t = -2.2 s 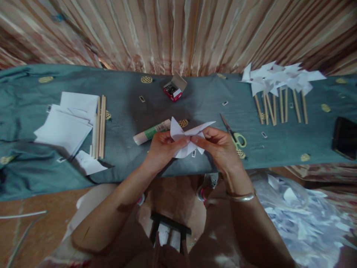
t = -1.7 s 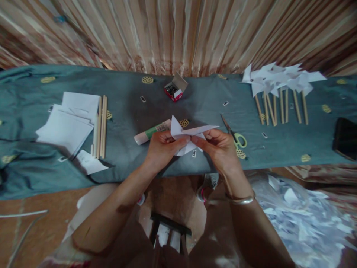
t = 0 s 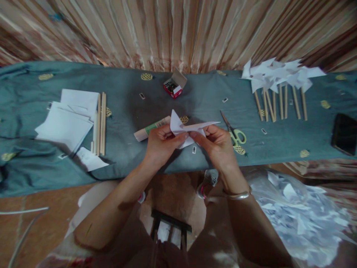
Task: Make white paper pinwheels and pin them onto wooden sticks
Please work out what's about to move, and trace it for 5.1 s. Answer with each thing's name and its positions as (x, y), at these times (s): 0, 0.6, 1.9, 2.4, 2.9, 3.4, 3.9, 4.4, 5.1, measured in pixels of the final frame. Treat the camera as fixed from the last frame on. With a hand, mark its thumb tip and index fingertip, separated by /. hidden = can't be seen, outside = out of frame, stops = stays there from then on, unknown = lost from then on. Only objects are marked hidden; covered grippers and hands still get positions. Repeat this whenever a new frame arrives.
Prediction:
white paper pinwheel: (187, 132) (188, 136) (223, 155) (224, 182) (226, 174) (224, 176) (227, 172) (216, 163) (183, 164)
wooden stick: hidden hidden (176, 138) (196, 159) (190, 171) (189, 172) (190, 172) (189, 174) (171, 203)
left hand: (189, 135)/(187, 131) (191, 138)/(186, 137) (183, 136)/(189, 132) (198, 165)/(200, 164) (205, 174)/(201, 179) (204, 175)/(200, 181) (206, 176)/(204, 179) (196, 177)/(198, 169) (183, 191)/(180, 178)
right hand: (190, 134)/(190, 129) (190, 139)/(190, 137) (229, 159)/(225, 151) (237, 189)/(234, 191) (238, 181)/(242, 181) (239, 183)/(241, 182) (240, 174)/(234, 173) (222, 168)/(217, 162) (183, 168)/(185, 161)

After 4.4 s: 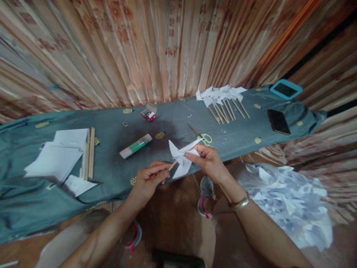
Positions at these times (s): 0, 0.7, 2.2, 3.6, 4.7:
white paper pinwheel: (183, 156) (163, 167) (162, 166) (162, 167) (161, 163)
wooden stick: (167, 171) (158, 205) (164, 205) stops
left hand: (172, 172)/(174, 166) (166, 189)/(164, 181) stops
right hand: (184, 156)/(184, 156) (162, 169)/(165, 166) (165, 166)/(169, 162) (166, 166)/(168, 163) (179, 137)/(179, 137)

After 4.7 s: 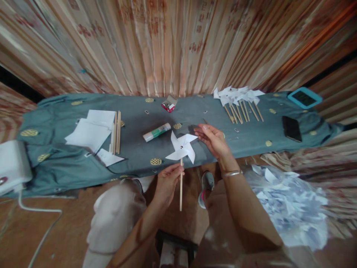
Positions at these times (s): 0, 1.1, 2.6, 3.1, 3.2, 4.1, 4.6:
white paper pinwheel: (182, 147) (191, 119) (194, 123) (193, 122) (192, 122) (189, 118) (187, 116)
wooden stick: (181, 181) (189, 147) (186, 150) (186, 149) (186, 149) (185, 145) (184, 143)
left hand: (186, 167)/(183, 165) (195, 139)/(190, 136) (192, 143)/(190, 140) (193, 143)/(190, 139) (193, 142)/(190, 138) (191, 139)/(187, 134) (189, 137)/(185, 133)
right hand: (202, 126)/(198, 128) (201, 124)/(202, 123) (201, 120)/(206, 115) (198, 122)/(205, 117) (198, 123)/(205, 118) (199, 121)/(201, 126) (193, 125)/(197, 132)

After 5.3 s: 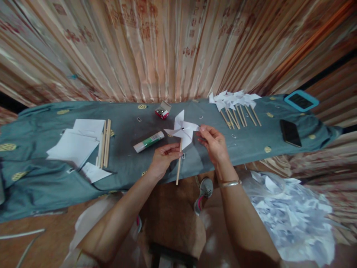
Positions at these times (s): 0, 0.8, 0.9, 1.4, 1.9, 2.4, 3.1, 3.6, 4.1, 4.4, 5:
white paper pinwheel: (183, 129) (186, 130) (186, 130) (183, 128) (180, 126) (180, 126) (181, 127) (181, 127) (181, 128) (181, 127) (189, 133)
left hand: (185, 154)/(182, 146) (187, 156)/(184, 148) (187, 155)/(185, 148) (185, 153)/(182, 147) (183, 151)/(179, 143) (184, 151)/(181, 143) (184, 152)/(181, 144) (185, 152)/(182, 145) (186, 152)/(182, 146) (184, 153)/(182, 147) (189, 159)/(187, 151)
right hand: (200, 128)/(201, 129) (193, 134)/(198, 130) (192, 135)/(197, 131) (196, 131)/(196, 135) (189, 138)/(189, 141) (182, 142)/(183, 149) (186, 138)/(188, 144) (187, 139)/(189, 143) (181, 142)/(184, 149) (197, 132)/(198, 144) (198, 127)/(201, 134)

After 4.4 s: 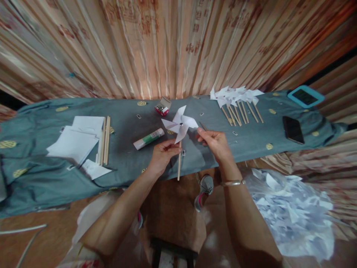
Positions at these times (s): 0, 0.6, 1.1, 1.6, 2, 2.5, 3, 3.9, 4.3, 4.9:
white paper pinwheel: (181, 124) (189, 130) (186, 126) (183, 125) (182, 124) (181, 123) (173, 112) (215, 87) (215, 96) (214, 98)
wooden stick: (180, 154) (182, 160) (181, 157) (180, 155) (179, 155) (179, 154) (176, 145) (220, 111) (222, 114) (222, 117)
left hand: (184, 150)/(182, 144) (189, 156)/(187, 148) (186, 153)/(184, 145) (185, 151)/(182, 144) (185, 151)/(182, 145) (185, 150)/(182, 143) (180, 140)/(176, 134) (180, 138)/(179, 135) (177, 140)/(177, 137) (169, 142)/(169, 139)
right hand: (197, 129)/(198, 141) (198, 123)/(201, 131) (194, 124)/(198, 133) (189, 127)/(193, 135) (186, 129)/(189, 136) (183, 131)/(186, 140) (171, 154)/(177, 157) (217, 119)/(220, 122) (220, 118)/(225, 116) (221, 117)/(229, 114)

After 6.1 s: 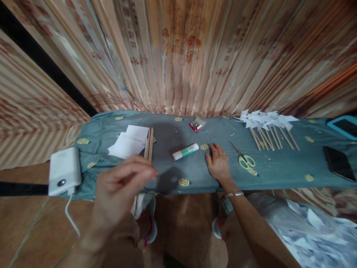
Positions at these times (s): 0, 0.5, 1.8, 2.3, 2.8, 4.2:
white paper square: (126, 147) (129, 145) (199, 160) (210, 168) (216, 169) (209, 171)
right hand: (208, 154)/(210, 147) (208, 154)/(210, 147) (216, 156)/(217, 146) (223, 180)/(219, 170) (233, 173)/(231, 156) (215, 169)/(213, 170)

